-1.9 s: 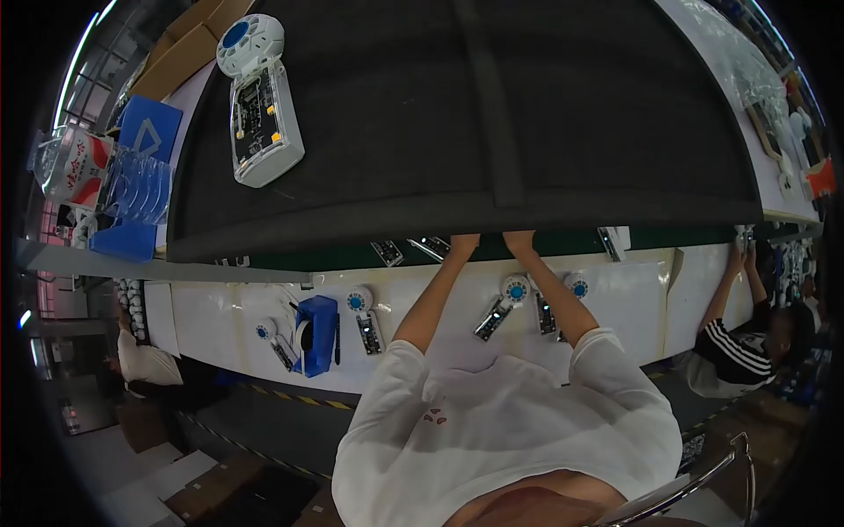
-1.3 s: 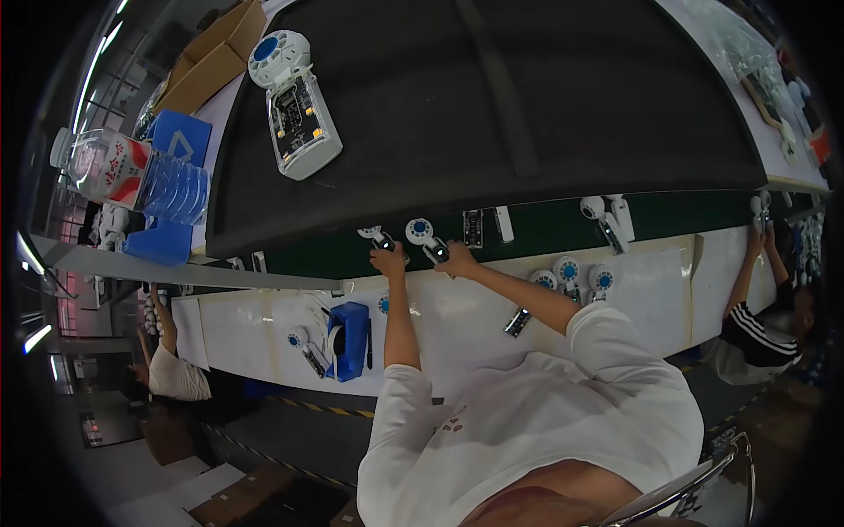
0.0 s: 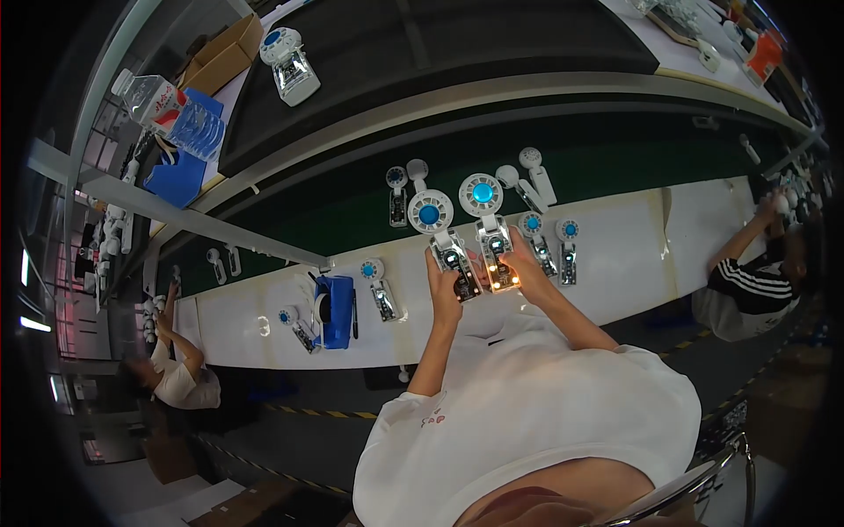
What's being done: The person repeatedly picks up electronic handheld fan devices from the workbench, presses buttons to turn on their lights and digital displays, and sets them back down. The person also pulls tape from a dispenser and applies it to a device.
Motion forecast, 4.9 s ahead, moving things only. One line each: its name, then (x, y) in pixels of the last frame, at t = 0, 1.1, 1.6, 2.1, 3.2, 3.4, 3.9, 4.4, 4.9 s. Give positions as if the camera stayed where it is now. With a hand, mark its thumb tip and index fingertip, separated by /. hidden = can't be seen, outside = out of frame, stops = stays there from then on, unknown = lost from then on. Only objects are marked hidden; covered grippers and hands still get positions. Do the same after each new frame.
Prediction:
white handheld fan with blue hub: (443, 242) (451, 279) (449, 261) (411, 231) (366, 195) (355, 181) (326, 195) stops
white handheld fan with blue hub: (491, 231) (506, 279) (502, 254) (444, 209) (424, 137) (399, 118) stops
white handheld fan with blue hub: (522, 188) (522, 188) (522, 188) (522, 188) (522, 188) (522, 188) (373, 191) (378, 191) (393, 222)
white handheld fan with blue hub: (538, 175) (538, 175) (538, 175) (538, 175) (538, 175) (538, 175) (373, 134) (424, 163) (463, 203)
left hand: (454, 270)/(452, 243) (455, 286)/(451, 253) (454, 279)/(452, 249) (445, 262)/(440, 240) (382, 224)/(375, 223) (379, 222)/(360, 221) (393, 227)/(380, 226) (401, 215)/(393, 223) (416, 263)/(405, 240)
right hand: (502, 258)/(491, 232) (505, 274)/(499, 235) (506, 269)/(497, 231) (500, 252)/(489, 227) (453, 198)/(463, 189) (430, 199)/(433, 175) (401, 217)/(415, 205) (463, 211)/(438, 219) (493, 229)/(469, 235)

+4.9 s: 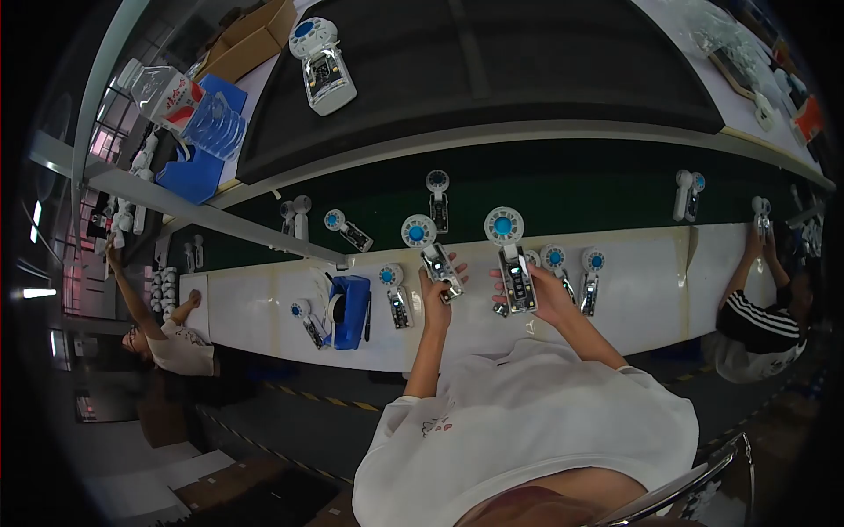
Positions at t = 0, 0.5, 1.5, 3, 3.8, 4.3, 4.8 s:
white handheld fan with blue hub: (431, 254) (456, 317) (494, 341) (530, 305) (548, 251) (533, 218) (467, 190)
white handheld fan with blue hub: (512, 257) (523, 398) (572, 452) (616, 340) (610, 245) (588, 201) (521, 175)
left hand: (445, 282)/(435, 256) (468, 333)/(458, 298) (492, 341)/(479, 293) (511, 318)/(501, 274) (520, 285)/(506, 242) (512, 257)/(495, 225) (471, 215)/(443, 196)
right hand: (529, 262)/(503, 262) (520, 318)/(509, 284) (544, 336)/(536, 286) (558, 321)/(551, 266) (562, 289)/(558, 242) (551, 255)/(544, 222) (493, 209)/(513, 181)

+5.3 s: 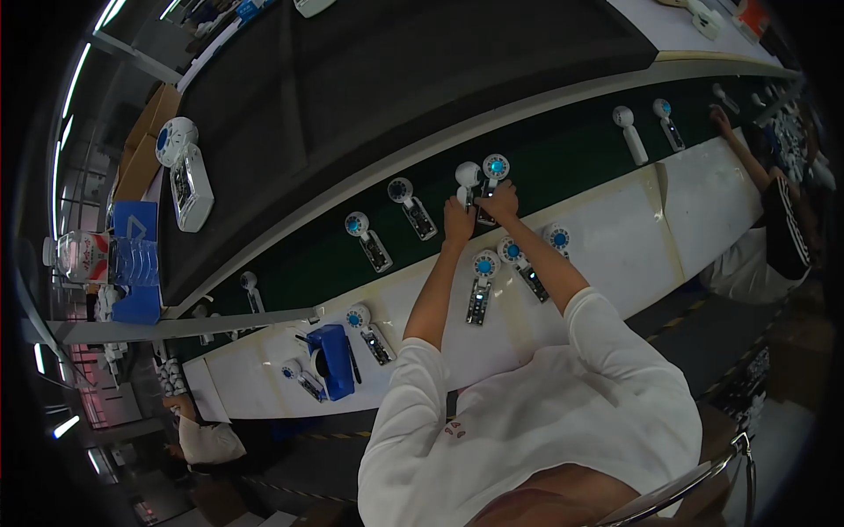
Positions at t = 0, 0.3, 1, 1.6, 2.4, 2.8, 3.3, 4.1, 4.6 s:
white handheld fan with blue hub: (466, 188) (487, 227) (604, 470) (582, 465) (510, 472) (478, 511) (460, 473) (440, 300) (404, 245)
white handheld fan with blue hub: (492, 186) (531, 208) (633, 410) (622, 426) (566, 442) (538, 463) (521, 450) (489, 282) (447, 219)
left hand: (470, 207)/(458, 198) (462, 233)/(464, 226) (522, 341)/(517, 307) (521, 355)/(514, 324) (502, 374)/(490, 341) (489, 388)/(480, 358) (486, 392)/(478, 355) (460, 306)/(448, 282) (422, 258)/(412, 252)
right hand: (476, 200)/(502, 187) (497, 207)/(492, 215) (575, 323)/(553, 285) (575, 343)/(554, 305) (552, 356)/(537, 311) (544, 364)/(526, 318) (544, 371)/(519, 320) (504, 284)/(489, 262) (459, 237)/(455, 229)

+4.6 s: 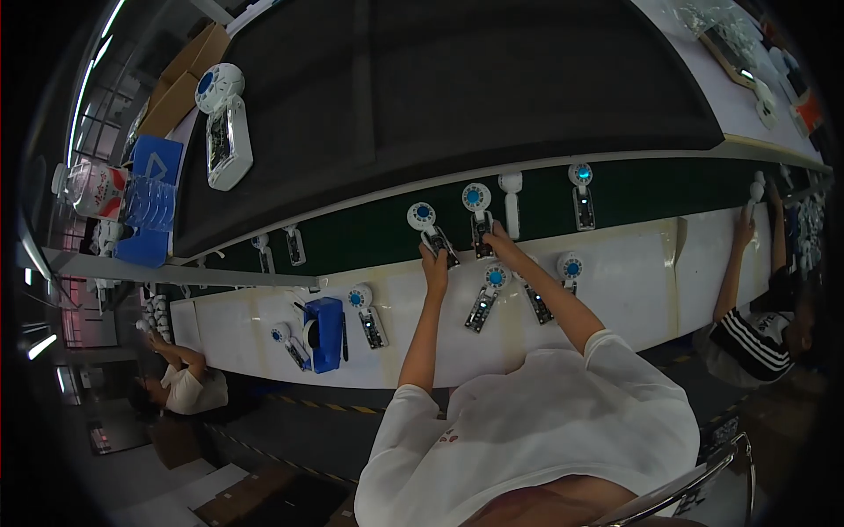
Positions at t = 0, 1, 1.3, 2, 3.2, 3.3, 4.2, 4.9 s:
white handheld fan with blue hub: (431, 233) (377, 240) stops
white handheld fan with blue hub: (481, 219) (272, 264) stops
white handheld fan with blue hub: (512, 204) (476, 210) (475, 244) (476, 320) (491, 356) (491, 355) (486, 322) (488, 282)
white handheld fan with blue hub: (583, 195) (546, 201) (539, 237) (539, 343) (562, 418) (563, 425) (566, 403) (574, 307)
left hand: (441, 247)/(432, 239) (479, 217)/(470, 214) (478, 261)/(478, 243) (485, 346)/(475, 307) (498, 380)/(494, 338) (495, 376)/(488, 334) (490, 352)/(483, 308) (492, 317)/(487, 279)
right hand: (483, 236)/(480, 227) (534, 215)/(547, 210) (523, 263)/(526, 243) (541, 335)/(530, 300) (550, 366)/(548, 315) (552, 366)/(548, 318) (548, 346)/(537, 300) (547, 307)/(534, 273)

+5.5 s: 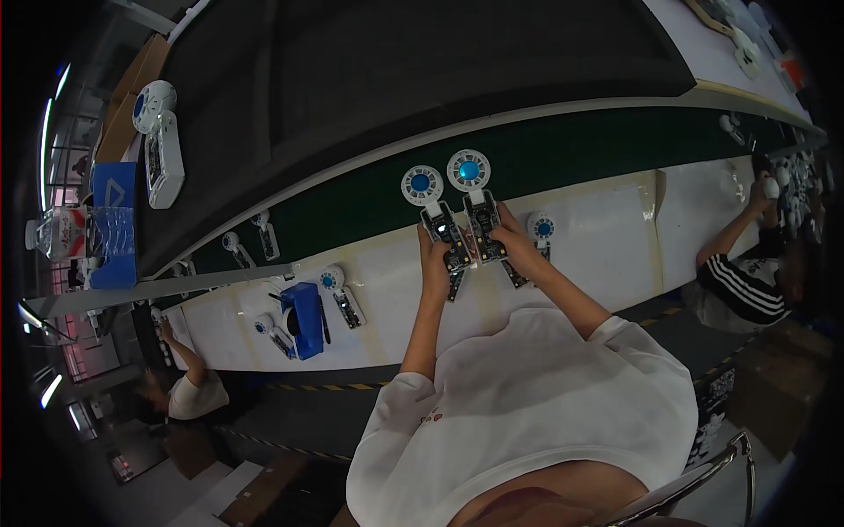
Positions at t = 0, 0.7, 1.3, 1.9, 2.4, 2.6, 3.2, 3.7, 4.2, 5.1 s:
white handheld fan with blue hub: (435, 216) (409, 191) (401, 318) (420, 289) (397, 220) (391, 202) (290, 381) stops
white handheld fan with blue hub: (477, 206) (483, 163) (425, 197) stops
white handheld fan with blue hub: (456, 277) (456, 277) (456, 277) (456, 277) (456, 277) (456, 277) (465, 272) (458, 344) (440, 373) (449, 379)
white handheld fan with blue hub: (542, 238) (542, 238) (542, 238) (542, 238) (542, 238) (542, 238) (548, 247) (525, 292) (515, 317) (511, 330)
left hand: (447, 247)/(441, 217) (430, 220)/(427, 204) (452, 260)/(442, 229) (443, 260)/(434, 235) (423, 204)/(405, 204) (407, 200)/(383, 200) (469, 279)/(448, 261) (474, 308)/(463, 282) (458, 346)/(434, 302) (465, 356)/(442, 311)
right hand: (492, 232)/(480, 205) (486, 178)/(488, 171) (488, 212)/(499, 184) (529, 262)/(540, 240) (531, 265)/(553, 244) (530, 269)/(554, 251) (534, 264)/(545, 255) (532, 302)/(518, 279) (524, 334)/(511, 300) (518, 342)/(512, 308)

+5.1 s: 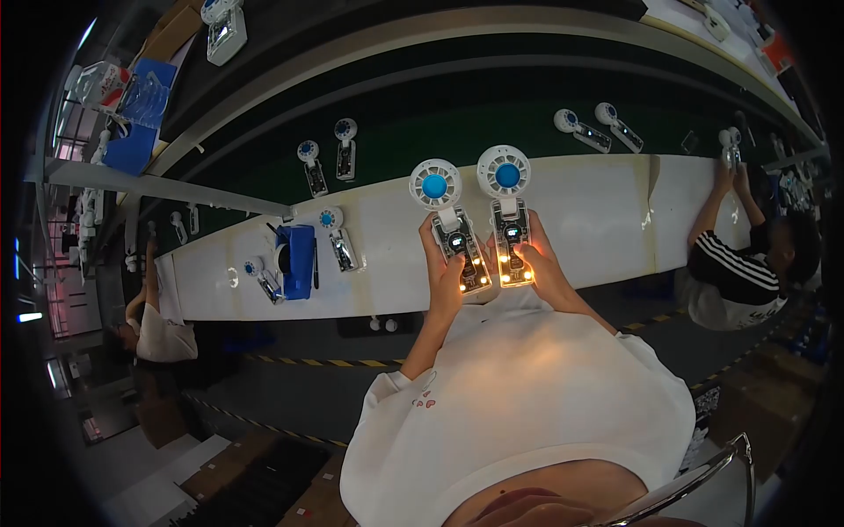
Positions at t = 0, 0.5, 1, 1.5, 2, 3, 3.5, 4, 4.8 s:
white handheld fan with blue hub: (450, 224) (455, 227) (450, 215) (453, 205) (437, 187) (349, 129) stops
white handheld fan with blue hub: (509, 215) (516, 213) (510, 201) (507, 192) (483, 172) (392, 107) stops
white handheld fan with blue hub: (582, 129) (582, 129) (582, 129) (582, 129) (582, 129) (582, 129) (456, 114) (457, 79) (446, 218)
white handheld fan with blue hub: (618, 126) (618, 126) (618, 126) (618, 126) (618, 126) (618, 126) (499, 101) (519, 76) (518, 211)
left hand: (461, 258)/(441, 212) (465, 258)/(437, 210) (466, 260)/(442, 205) (465, 252)/(445, 202) (452, 229)/(438, 189) (445, 155)/(430, 143) (476, 140)/(460, 161) (468, 145)/(462, 145) (458, 250)/(454, 212)
right hand: (515, 244)/(508, 216) (522, 248)/(514, 213) (524, 250)/(506, 208) (521, 238)/(507, 199) (496, 212)/(485, 187) (486, 132)/(499, 113) (516, 154)/(523, 131) (514, 160)/(510, 150) (524, 247)/(508, 208)

